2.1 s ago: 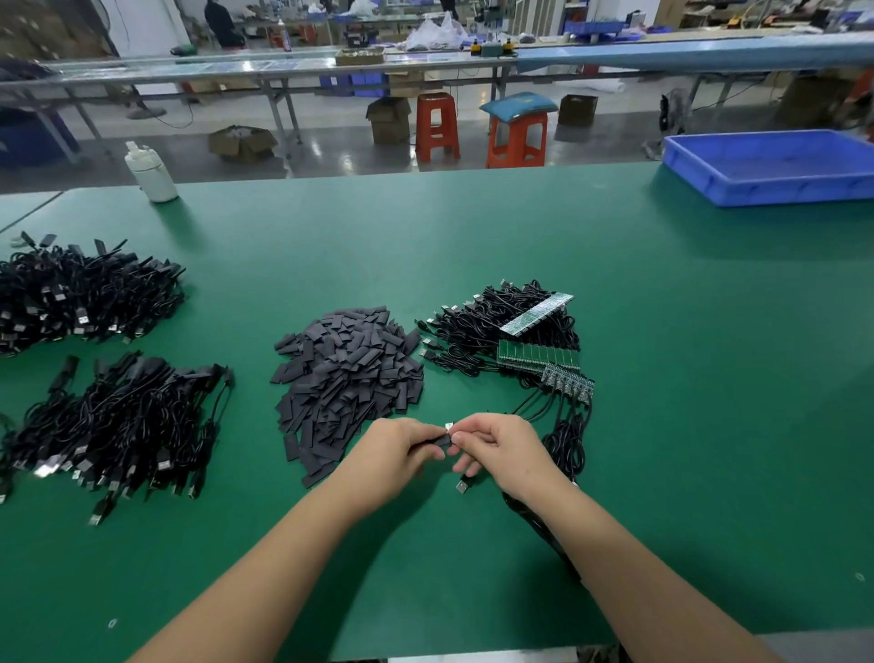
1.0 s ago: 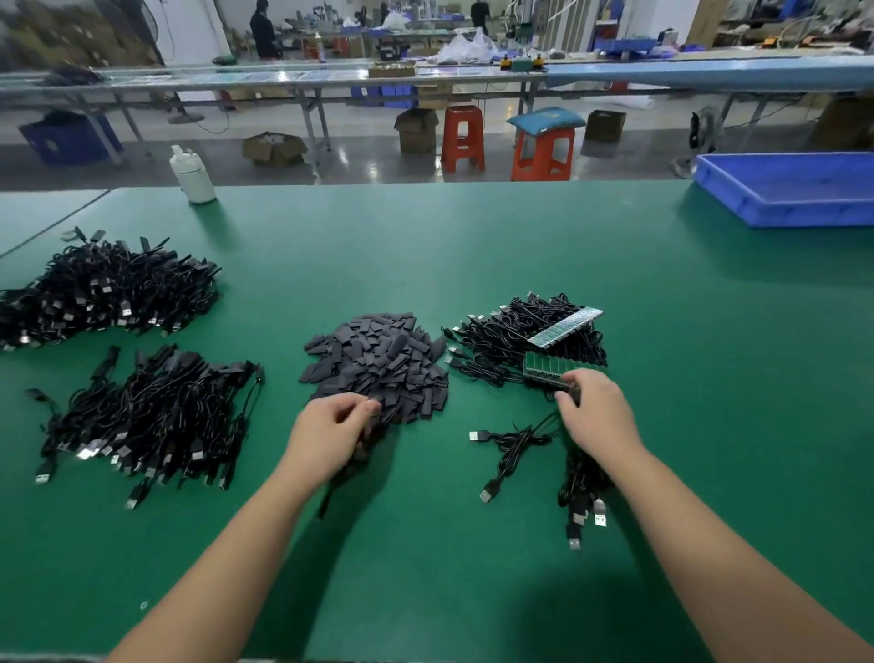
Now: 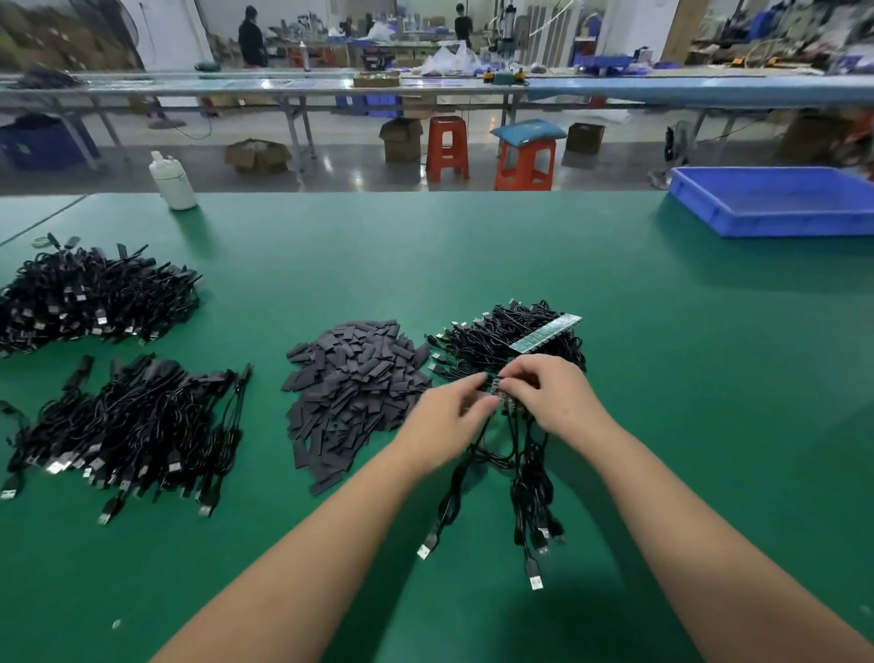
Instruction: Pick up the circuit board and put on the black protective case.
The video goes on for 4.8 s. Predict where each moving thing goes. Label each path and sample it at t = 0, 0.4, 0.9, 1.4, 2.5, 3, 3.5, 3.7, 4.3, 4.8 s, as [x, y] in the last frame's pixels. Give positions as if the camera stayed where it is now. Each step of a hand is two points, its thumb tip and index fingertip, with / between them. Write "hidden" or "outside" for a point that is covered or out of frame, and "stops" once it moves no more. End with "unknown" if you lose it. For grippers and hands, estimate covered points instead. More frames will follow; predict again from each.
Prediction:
black USB cable with circuit board: [455, 485] [449, 503] [451, 503] [470, 466] [493, 523] [495, 529] stops
bunch of cables on circuit board strip: [531, 481] [528, 483] [524, 483] [538, 482] [545, 462] stops
black protective case: hidden hidden hidden hidden [336, 456] [386, 442] [420, 464] [422, 468] [412, 466] [414, 469]
left hand: [496, 398]/[496, 377] [495, 390]/[489, 409] [489, 388]/[484, 413] [468, 370]/[469, 375] [342, 457]/[345, 444] [376, 442]/[376, 449] [415, 464]/[426, 464] [418, 474]/[428, 466] [410, 473]/[409, 459] [416, 476]/[415, 458]
right hand: [500, 380]/[498, 379] [500, 379]/[500, 389] [500, 375]/[499, 388] [513, 378]/[515, 362] [446, 456]/[435, 446] [453, 463]/[443, 455] [447, 467]/[432, 465] [434, 467]/[428, 472] stops

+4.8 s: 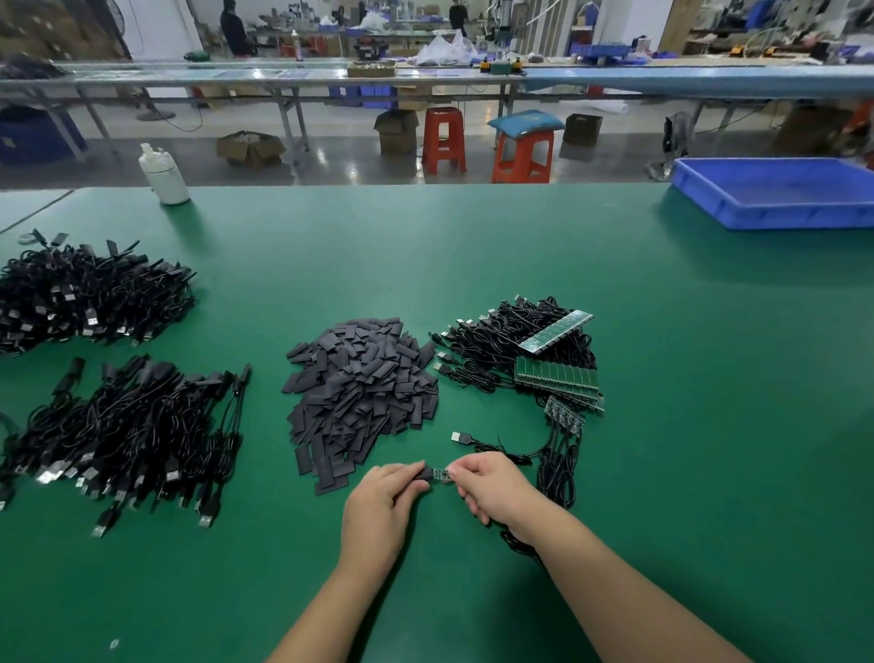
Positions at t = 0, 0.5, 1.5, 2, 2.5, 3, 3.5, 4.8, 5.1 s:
black USB cable with circuit board: [513, 539] [514, 538] [515, 537] [516, 537] [516, 536] [518, 539] [517, 539] [464, 477] [344, 467]
black protective case: [423, 474] [427, 477] [429, 478] [440, 476] [444, 477] [451, 477] [438, 470] [468, 356] [378, 368]
left hand: [425, 482]/[423, 463] [425, 482]/[428, 463] [423, 478]/[426, 475] [438, 469]/[449, 460] [440, 474]/[453, 464] [444, 483]/[449, 463] [435, 469]/[438, 460] [466, 461]/[470, 454] [345, 416]/[349, 422]
right hand: [448, 467]/[442, 480] [446, 471]/[439, 482] [445, 472]/[438, 485] [454, 475]/[436, 484] [456, 476]/[438, 487] [464, 481]/[437, 467] [449, 475]/[438, 479] [465, 379]/[457, 375] [529, 393]/[519, 394]

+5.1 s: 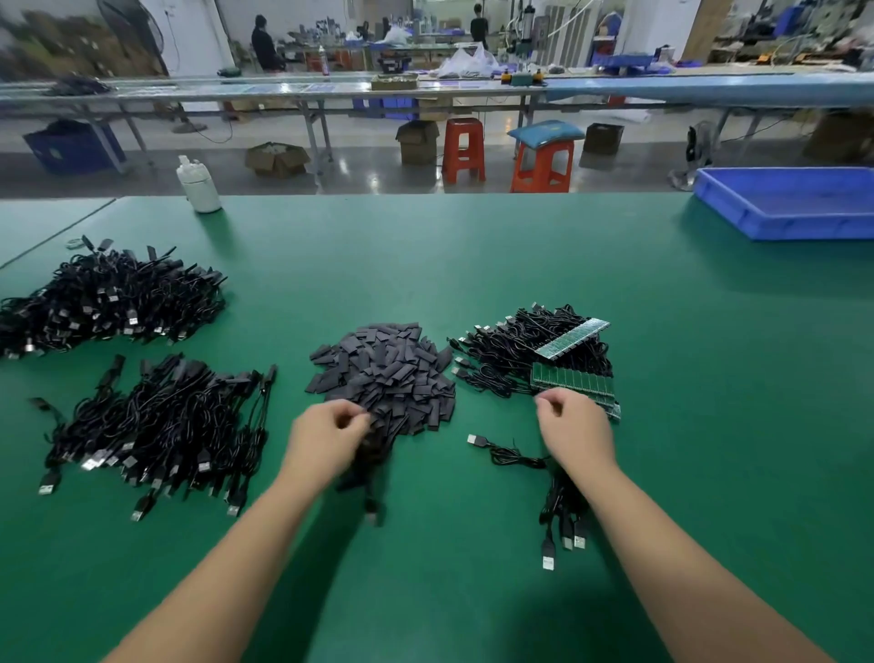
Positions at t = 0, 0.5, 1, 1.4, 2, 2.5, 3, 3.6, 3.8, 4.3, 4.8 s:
black USB cable with circuit board: [366, 462] [277, 410] [286, 444] stops
black USB cable with circuit board: [512, 455] [512, 455] [490, 470] [527, 481] [510, 485] [492, 433] [508, 432] [523, 502] [524, 502] [533, 475] [534, 477]
bunch of cables on circuit board strip: [564, 499] [566, 488] [550, 510] [539, 523] [538, 515] [556, 496] [549, 510] stops
black protective case: [397, 370] [285, 382] [301, 380] stops
black protective case: hidden hidden hidden hidden hidden hidden hidden [344, 466] [359, 445] [440, 413] [448, 409]
left hand: [366, 415]/[370, 421] [263, 446]/[259, 445] [438, 432]/[444, 427] [535, 451]/[520, 426] [528, 419]/[515, 449] [509, 378]/[500, 398] [452, 380]/[449, 416] [352, 461]/[332, 464] [368, 442]/[357, 446] [440, 426]/[448, 402] [440, 414]/[450, 401]
right hand: [545, 398]/[535, 399] [572, 428]/[571, 420] [551, 438]/[571, 418] [543, 428]/[543, 424] [528, 401]/[523, 408] [555, 391]/[553, 382] [476, 402]/[469, 399] [475, 429]/[466, 422] [472, 428]/[466, 422] [476, 416]/[475, 406] [478, 415]/[473, 408]

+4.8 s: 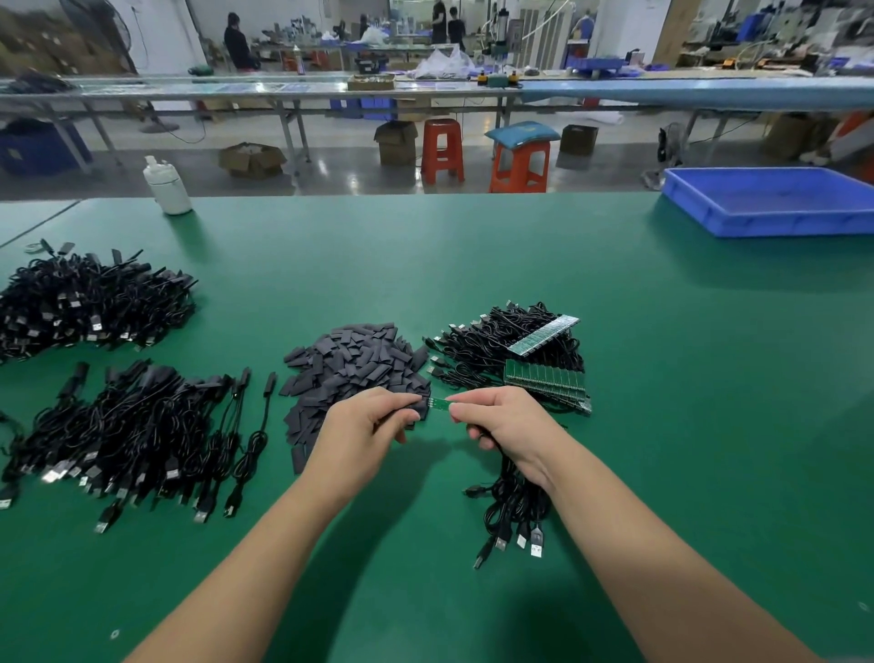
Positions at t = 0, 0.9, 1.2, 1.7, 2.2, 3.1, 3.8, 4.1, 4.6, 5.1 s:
black USB cable with circuit board: [503, 472] [494, 472] [493, 470] [485, 464] [490, 475] [490, 478] [496, 480] [497, 480] [497, 476] [494, 459]
black protective case: [418, 407] [420, 418] [425, 416] [430, 423] [439, 430] [445, 439] [440, 439] [443, 438] [447, 438] [442, 416]
left hand: [410, 412]/[420, 399] [421, 425]/[429, 403] [427, 423]/[432, 399] [425, 411]/[424, 443] [440, 433]/[445, 424] [438, 452]/[452, 423] [433, 442]/[441, 429] [444, 440]/[446, 429] [447, 438]/[451, 431] [434, 422]/[438, 381]
right hand: [448, 412]/[443, 406] [448, 425]/[443, 419] [449, 423]/[444, 418] [444, 425]/[435, 422] [451, 425]/[438, 437] [453, 433]/[449, 461] [448, 435]/[452, 458] [451, 434]/[442, 444] [456, 440]/[452, 455] [462, 428]/[453, 436]

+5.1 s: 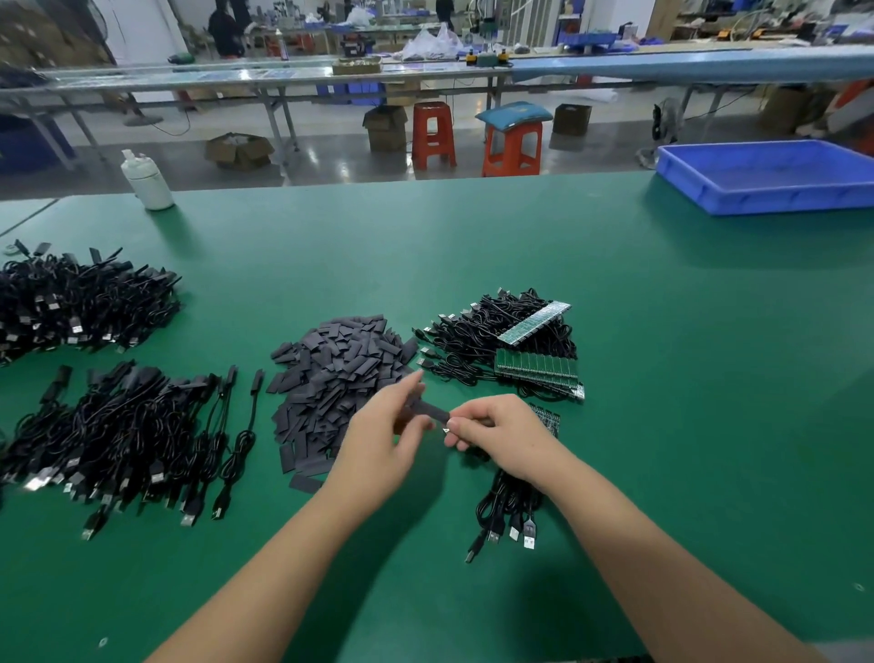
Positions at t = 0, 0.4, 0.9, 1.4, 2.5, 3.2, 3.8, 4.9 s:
black USB cable with circuit board: [478, 455] [461, 458] [415, 464] [221, 440] [207, 454] stops
black USB cable with circuit board: hidden hidden hidden [495, 499] [462, 499] [465, 496] [445, 460] [497, 530]
bunch of cables on circuit board strip: [508, 496] [508, 496] [508, 496] [517, 482] [480, 478] [487, 476] [509, 455] [513, 445]
black protective case: [429, 410] [429, 404] [432, 346] hidden hidden hidden hidden hidden
left hand: [420, 417]/[424, 375] [422, 403]/[421, 399] [435, 439]/[437, 438] [252, 432]/[218, 421] [472, 397]/[469, 389] [473, 395]/[469, 422] [436, 367]/[424, 394] [306, 491]/[299, 477]
right hand: [450, 422]/[440, 431] [437, 421]/[425, 419] [460, 371]/[445, 375] [527, 427]/[544, 403] [468, 388]/[466, 388] [481, 382]/[476, 385] [525, 383]/[527, 347] [422, 463]/[413, 466]

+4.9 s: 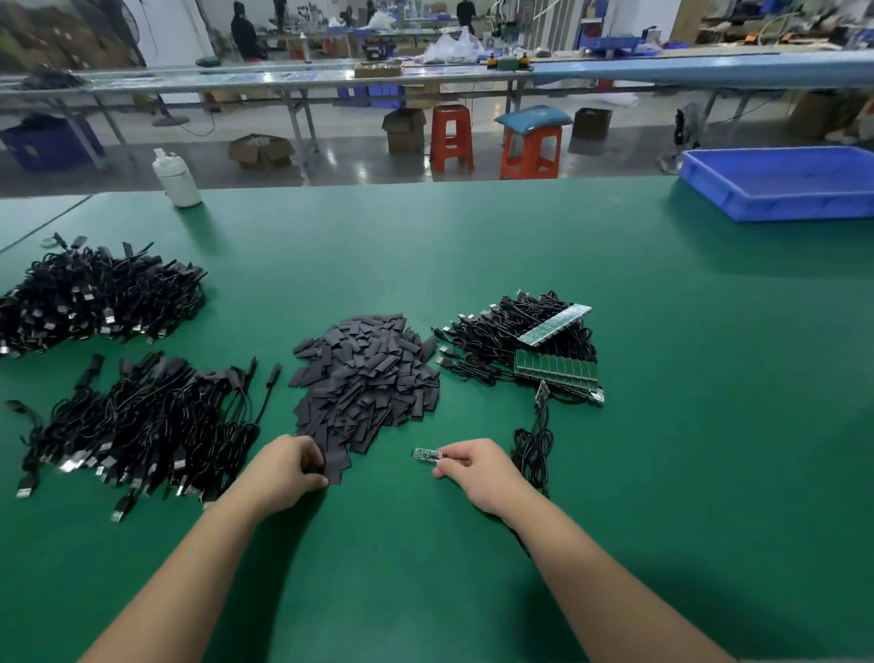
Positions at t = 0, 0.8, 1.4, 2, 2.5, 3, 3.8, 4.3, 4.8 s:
black USB cable with circuit board: [513, 530] [501, 536] [503, 533] [514, 540] [515, 546] stops
black protective case: [329, 476] [393, 466] [418, 469] [414, 459] [411, 466] [418, 467] [422, 468] stops
left hand: [326, 484]/[320, 469] [390, 477]/[387, 476] [421, 482]/[426, 460] [407, 460]/[416, 465] [418, 478]/[421, 455] [418, 477]/[425, 464] [418, 476]/[423, 465] [417, 478]/[425, 465] [424, 485]/[432, 469]

